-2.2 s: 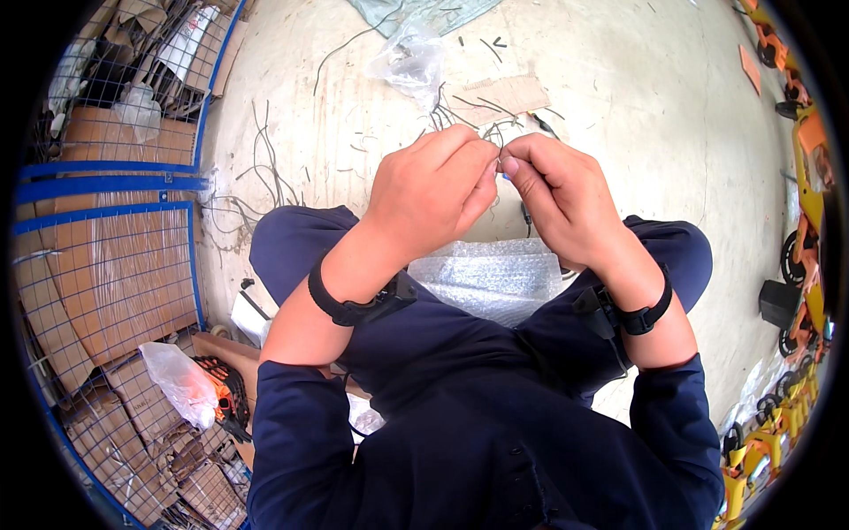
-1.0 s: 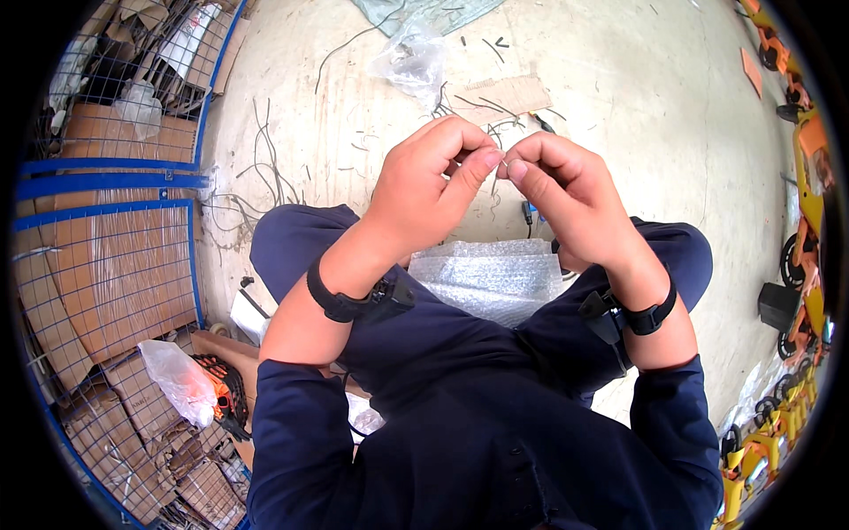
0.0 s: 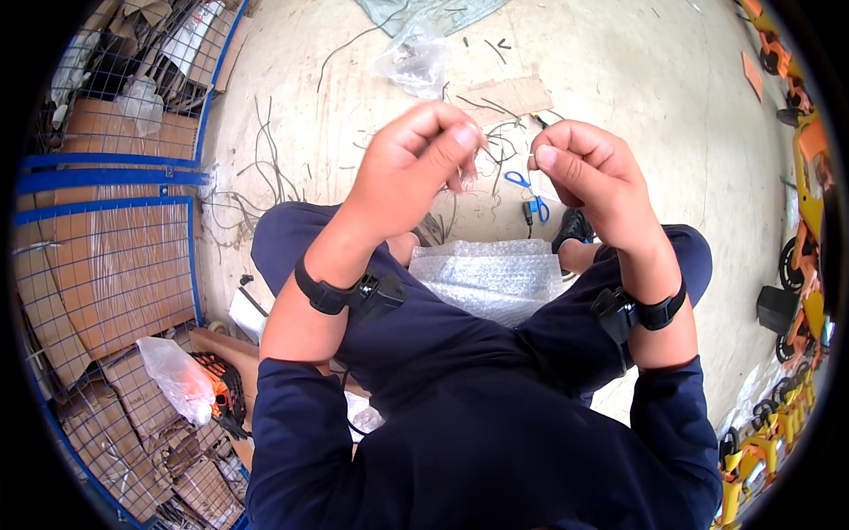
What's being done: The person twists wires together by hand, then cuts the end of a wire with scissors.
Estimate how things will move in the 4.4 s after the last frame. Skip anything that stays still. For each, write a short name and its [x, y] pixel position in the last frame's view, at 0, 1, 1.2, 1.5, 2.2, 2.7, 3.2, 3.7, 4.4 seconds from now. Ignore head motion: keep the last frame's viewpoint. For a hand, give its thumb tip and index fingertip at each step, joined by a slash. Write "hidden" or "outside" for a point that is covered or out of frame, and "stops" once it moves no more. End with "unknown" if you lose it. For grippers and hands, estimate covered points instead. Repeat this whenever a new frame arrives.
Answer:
thin black wire: [508, 146] [511, 147] [505, 123] [561, 104] [530, 181] [525, 196] [527, 200] [528, 183] [547, 166]
left hand: [475, 140]/[480, 139] [458, 141]/[459, 137] [418, 122]/[421, 123] [385, 128]/[382, 134] [551, 227]/[506, 185] [518, 195]/[496, 205] [508, 187]/[509, 231] [485, 170]/[503, 234] [516, 175]/[524, 135]
right hand: [545, 155]/[530, 161] [571, 154]/[551, 177] [636, 138]/[615, 165] [740, 139]/[737, 157] [556, 196]/[545, 195] [536, 212]/[526, 214] [547, 203]/[527, 221] [576, 180]/[553, 204] [600, 166]/[572, 195]

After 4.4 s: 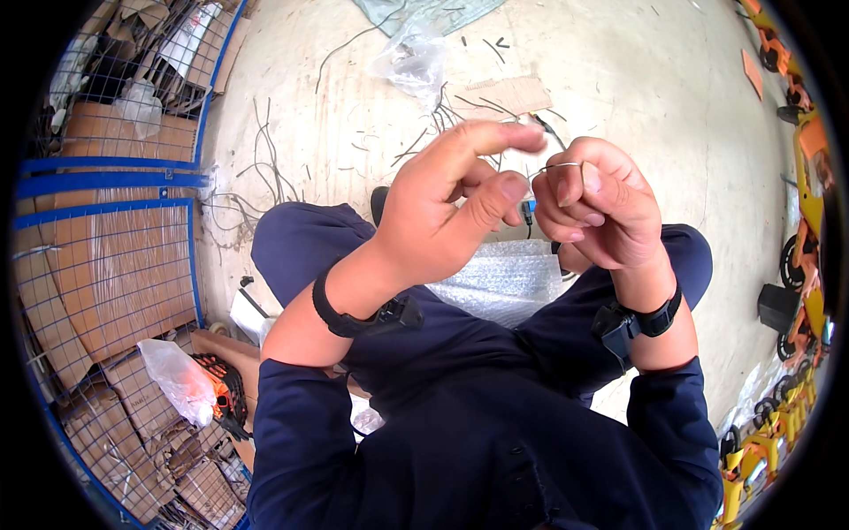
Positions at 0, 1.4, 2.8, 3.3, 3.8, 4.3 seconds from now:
thin black wire: [544, 168] [525, 195] [520, 189] [510, 181] [511, 181] [508, 171]
left hand: [512, 178]/[521, 137] [489, 188]/[510, 176] [476, 176]/[493, 165] [475, 165]/[486, 155] [481, 170]/[496, 161] [490, 172]/[489, 159]
right hand: [598, 168]/[569, 198] [541, 207]/[520, 231] [532, 204]/[510, 207] [521, 198]/[497, 201] [523, 199]/[505, 192] [523, 187]/[511, 180]

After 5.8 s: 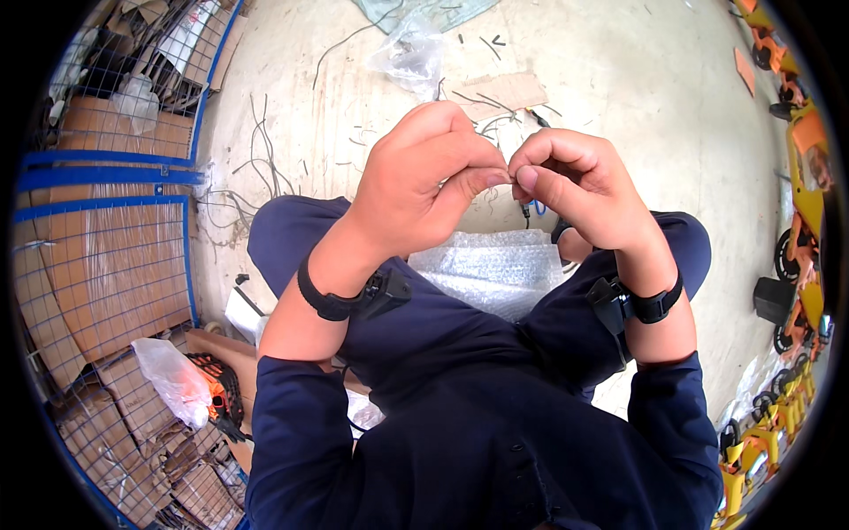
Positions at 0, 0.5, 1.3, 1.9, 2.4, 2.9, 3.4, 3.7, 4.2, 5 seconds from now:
thin black wire: [512, 179] [498, 189] [494, 42] [519, 63] [494, 113] [401, 104] [455, 151] [458, 154] [467, 156] [509, 113]
blue-handled scissors: [536, 203] [536, 203] [536, 203] [536, 203] [536, 203] [536, 203] [529, 189] [528, 190] [528, 187] [616, 81]
left hand: [494, 175]/[494, 167] [482, 190]/[479, 187] [506, 169]/[491, 167] [540, 150]/[505, 161] [492, 130]/[494, 115] [418, 135]/[430, 150] [436, 142]/[442, 171] [452, 154]/[457, 172] [451, 147]/[447, 171] [495, 129]/[514, 132]
right hand: [526, 177]/[513, 178] [510, 193]/[499, 194] [563, 91]/[527, 88] [569, 108]/[536, 107] [503, 140]/[476, 138] [506, 153]/[504, 154] [538, 199]/[539, 193] [536, 196]/[536, 193] [534, 191]/[534, 185] [623, 74]/[607, 77]

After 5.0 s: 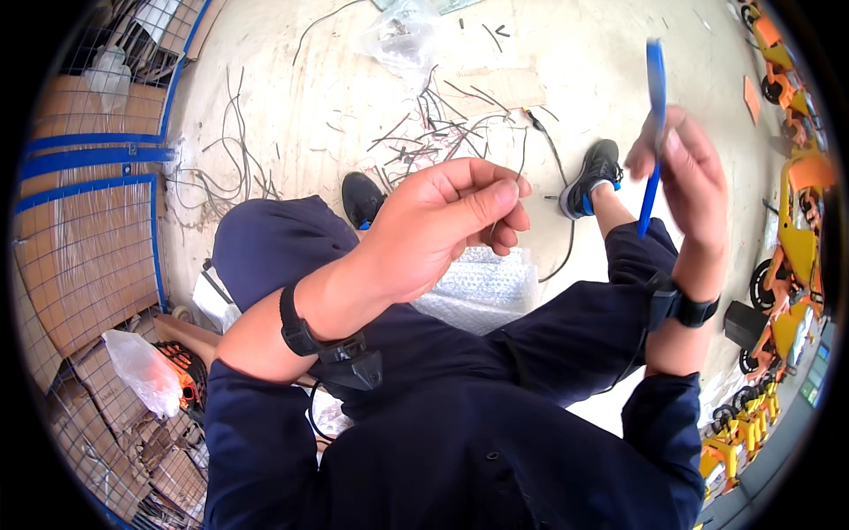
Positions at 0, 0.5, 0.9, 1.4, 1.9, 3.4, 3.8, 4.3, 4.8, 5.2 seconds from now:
thin black wire: [523, 162] [529, 191] [532, 184] [532, 185] [521, 161] [522, 164] [543, 183] [537, 178] [531, 172] [520, 162]
blue-handled scissors: [657, 143] [568, 158] [586, 147] [588, 147] [569, 201] [572, 221] [543, 237] [542, 230] [550, 221] [579, 205]
left hand: [503, 182]/[523, 184] [515, 200]/[523, 214] [517, 211]/[524, 206] [514, 200]/[530, 204] [496, 190]/[513, 181] [494, 197]/[523, 181] [508, 212]/[536, 197] [503, 212]/[530, 203] [503, 203]/[527, 200] [493, 194]/[521, 185]
right hand: [664, 134]/[643, 129] [544, 167]/[521, 180] [557, 143]/[547, 167] [560, 146]/[545, 164] [583, 187]/[564, 215] [575, 200]/[578, 218] [543, 223]/[560, 237] [543, 215]/[565, 232] [550, 207]/[565, 225] [582, 189]/[583, 206]

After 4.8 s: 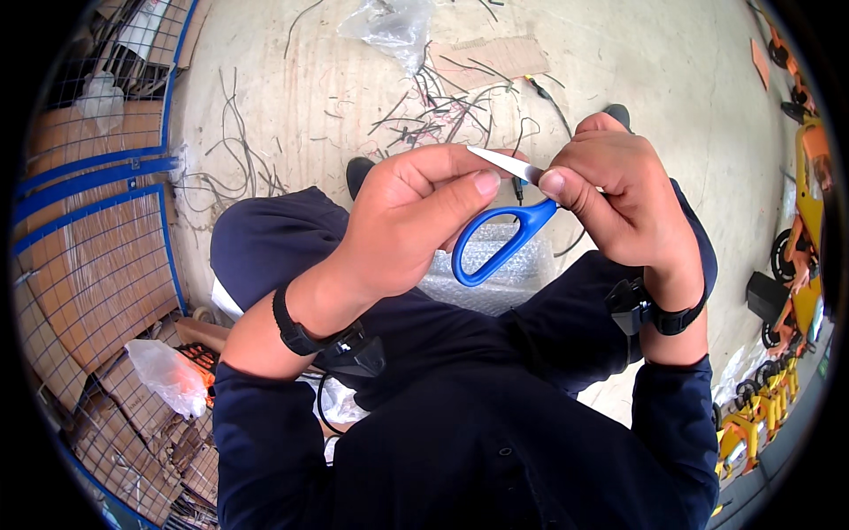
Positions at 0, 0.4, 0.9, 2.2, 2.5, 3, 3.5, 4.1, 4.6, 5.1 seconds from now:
thin black wire: [519, 140] [505, 130] [521, 149] [505, 160] [523, 154] [523, 152] [498, 137] [531, 171] stops
blue-handled scissors: [549, 193] [580, 174] [538, 201] [573, 190] [543, 208] [539, 199] [581, 172] [535, 211] [537, 222] [538, 214]
left hand: [489, 178]/[519, 172] [476, 169]/[510, 156] [487, 186]/[519, 164] [470, 180]/[516, 153] [475, 189]/[517, 158] [474, 190]/[511, 179] [451, 169]/[505, 140] [489, 200]/[527, 172] [495, 209]/[528, 171] [483, 212]/[522, 183]
right hand: [545, 179]/[566, 198] [580, 155]/[584, 174] [532, 189]/[556, 203] [569, 171]/[580, 188] [536, 195]/[560, 208] [533, 187]/[556, 200] [577, 154]/[582, 172] [536, 203]/[549, 203] [538, 219]/[554, 210] [539, 209]/[553, 204]

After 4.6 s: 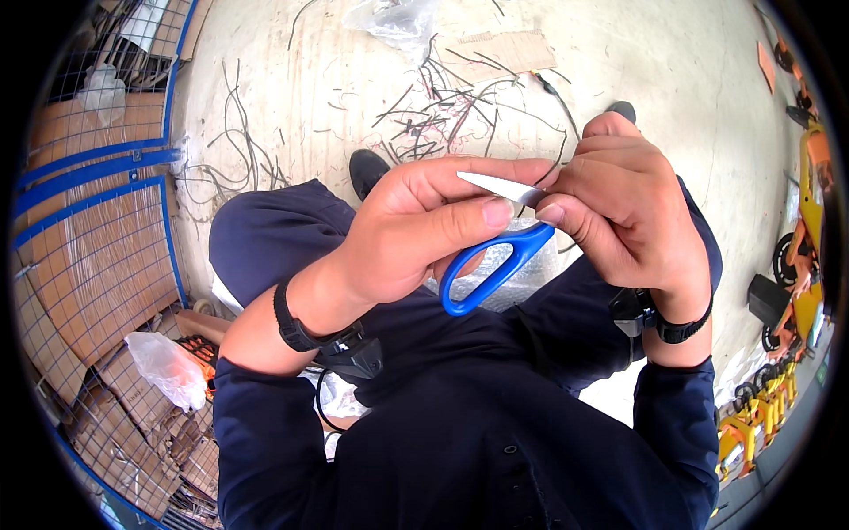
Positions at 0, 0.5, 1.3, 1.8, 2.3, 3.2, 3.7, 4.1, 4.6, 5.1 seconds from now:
thin black wire: [550, 170] [548, 167] [548, 171] [539, 179] [545, 176] [532, 156] [535, 162] [540, 168] [552, 192] [546, 166]
blue-handled scissors: [547, 216] [548, 208] [609, 144] [606, 149] [615, 151] [536, 211] [543, 206] [549, 217] [563, 241] [549, 215]
left hand: [505, 201]/[538, 164] [492, 205]/[531, 176] [487, 183]/[536, 159] [515, 206]/[529, 188] [515, 211]/[529, 195] [497, 198]/[525, 170] [494, 200]/[528, 176] [489, 209]/[535, 181] [489, 239]/[539, 204] [493, 212]/[532, 173]
right hand: [549, 213]/[565, 204] [549, 203]/[563, 198] [567, 169]/[555, 135] [551, 168]/[552, 149] [557, 168]/[555, 147] [528, 199]/[547, 212] [533, 191]/[556, 205] [542, 203]/[558, 205] [554, 228]/[571, 231] [547, 209]/[563, 206]

